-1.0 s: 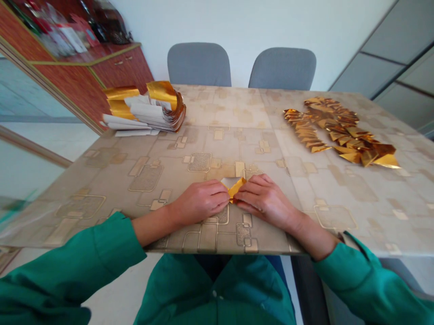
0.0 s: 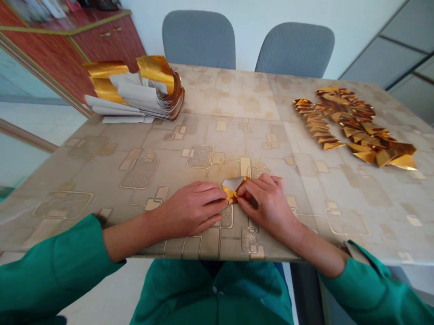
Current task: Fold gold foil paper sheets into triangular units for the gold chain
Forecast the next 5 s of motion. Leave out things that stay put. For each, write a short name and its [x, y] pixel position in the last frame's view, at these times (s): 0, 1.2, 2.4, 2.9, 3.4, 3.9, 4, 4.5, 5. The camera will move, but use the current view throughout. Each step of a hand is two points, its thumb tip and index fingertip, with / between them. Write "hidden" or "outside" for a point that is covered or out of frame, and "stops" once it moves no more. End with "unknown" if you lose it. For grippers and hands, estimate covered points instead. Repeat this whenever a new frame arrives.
left hand: [223, 215]/[229, 206] [227, 219]/[233, 205] [232, 201]/[233, 199] [229, 201]/[241, 195] [228, 201]/[241, 195] [231, 201]/[240, 196] [232, 201]/[240, 196] [230, 195]/[232, 194] [229, 190]/[226, 192]
right hand: [239, 195]/[242, 201] [249, 191]/[246, 190] [247, 192]/[247, 188] [248, 192]/[243, 191] [250, 189]/[244, 185] [253, 190]/[246, 189] [254, 187]/[248, 185] [246, 192]/[244, 190] [243, 192]/[243, 190]

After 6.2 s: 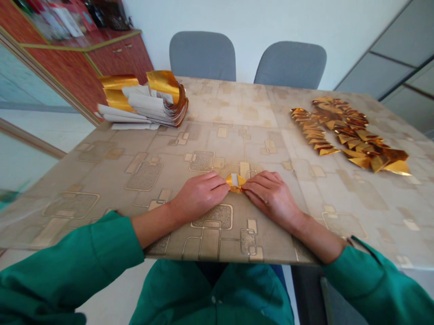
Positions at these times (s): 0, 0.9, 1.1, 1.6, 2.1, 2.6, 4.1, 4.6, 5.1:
left hand: [227, 190]/[227, 191] [226, 182]/[226, 179] [225, 182]/[224, 181] [231, 187]/[241, 184] [226, 189]/[240, 187] [213, 189]/[227, 187] [227, 183]/[226, 182] [225, 172]/[227, 173] [227, 175]/[232, 176]
right hand: [245, 189]/[243, 189] [242, 178]/[242, 179] [242, 178]/[240, 175] [241, 178]/[240, 179] [242, 184]/[239, 185] [252, 193]/[243, 189] [242, 189]/[238, 176] [242, 180]/[237, 178] [246, 179]/[235, 177]

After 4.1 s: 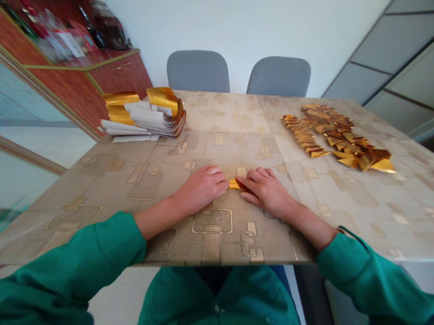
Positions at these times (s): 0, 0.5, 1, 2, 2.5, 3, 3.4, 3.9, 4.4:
folded gold foil paper piece: [235, 184] [233, 180] [234, 181] [233, 179] [235, 174] [236, 175] [235, 175] [236, 177] [235, 181]
left hand: [225, 188]/[225, 187] [223, 178]/[226, 179] [226, 181]/[230, 181] [229, 183]/[234, 178] [229, 182]/[233, 171] [230, 183]/[233, 176] [232, 182]/[232, 173] [235, 184]/[235, 177] [232, 184]/[235, 181]
right hand: [240, 194]/[236, 181] [240, 184]/[235, 183] [243, 184]/[233, 182] [242, 184]/[233, 178] [242, 184]/[239, 176] [241, 179]/[240, 175] [242, 179]/[239, 177] [241, 181]/[238, 175] [245, 184]/[239, 181]

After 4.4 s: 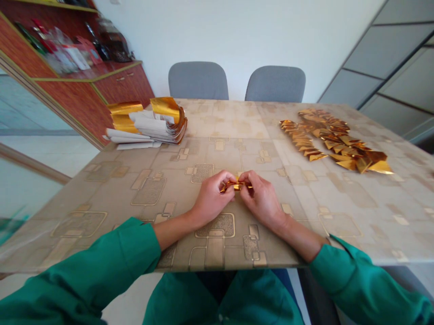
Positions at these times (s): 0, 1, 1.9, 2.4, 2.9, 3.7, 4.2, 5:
folded gold foil paper piece: [236, 185] [236, 183] [262, 168] [325, 163] [322, 160] [318, 159] [319, 159] [314, 158]
left hand: [233, 188]/[236, 185] [228, 190]/[232, 185] [231, 187]/[234, 175] [229, 188]/[234, 182] [230, 187]/[234, 185] [229, 187]/[234, 188] stops
right hand: [245, 188]/[240, 185] [247, 184]/[242, 184] [273, 168]/[271, 167] [333, 164]/[335, 163] [330, 162]/[331, 161] [326, 160]/[325, 161] [326, 160]/[325, 161] [323, 161]/[320, 159]

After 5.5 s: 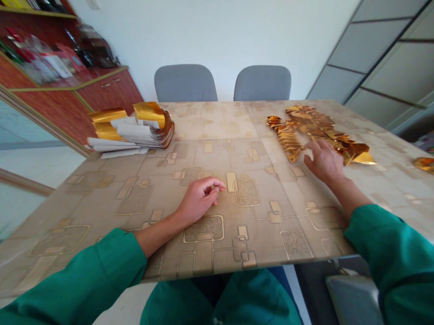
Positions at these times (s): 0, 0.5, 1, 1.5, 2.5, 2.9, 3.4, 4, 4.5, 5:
folded gold foil paper piece: [294, 156] [290, 159] [234, 177] [236, 175] [236, 175] [236, 184] [229, 198] stops
left hand: [219, 189]/[225, 191] [220, 189]/[226, 188] [232, 188]/[232, 185] [227, 181]/[228, 181] [229, 181]/[224, 178] [234, 191]/[234, 186] [223, 194]/[223, 197] [220, 208]/[228, 201] [221, 208]/[225, 205] [220, 215]/[232, 204]
right hand: [305, 155]/[301, 148] [295, 157]/[293, 161] [242, 182]/[237, 181] [239, 184]/[237, 175] [245, 177]/[244, 172] [246, 180]/[242, 181] [234, 194]/[237, 197] [234, 192]/[237, 195] [237, 188]/[236, 190] [238, 192]/[238, 191]

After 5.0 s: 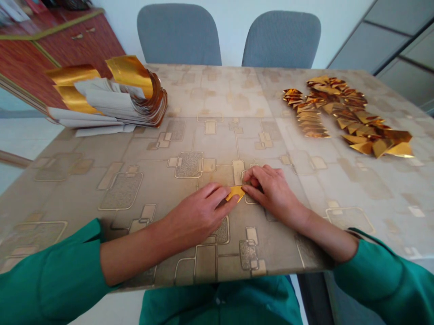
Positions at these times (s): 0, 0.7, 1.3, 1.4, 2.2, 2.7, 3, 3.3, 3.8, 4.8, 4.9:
folded gold foil paper piece: [235, 193] [234, 194] [229, 195] [228, 195] [227, 194] [230, 195] [227, 193] [226, 193] [230, 194] [235, 190] [236, 191]
left hand: [224, 212]/[238, 199] [222, 220]/[234, 208] [215, 205]/[223, 200] [214, 204]/[222, 200] [207, 204]/[217, 195] [216, 197]/[221, 190] [214, 201]/[216, 190] [219, 194]/[214, 190] [221, 198]/[222, 197] [223, 187]/[226, 190] [223, 187]/[226, 189]
right hand: [245, 185]/[246, 184] [244, 188]/[242, 189] [235, 199]/[223, 194] [235, 200]/[223, 193] [246, 209]/[231, 202] [237, 201]/[230, 192] [245, 197]/[238, 185] [234, 196]/[228, 188] [237, 202]/[228, 194] [241, 188]/[237, 179] [238, 191]/[235, 185]

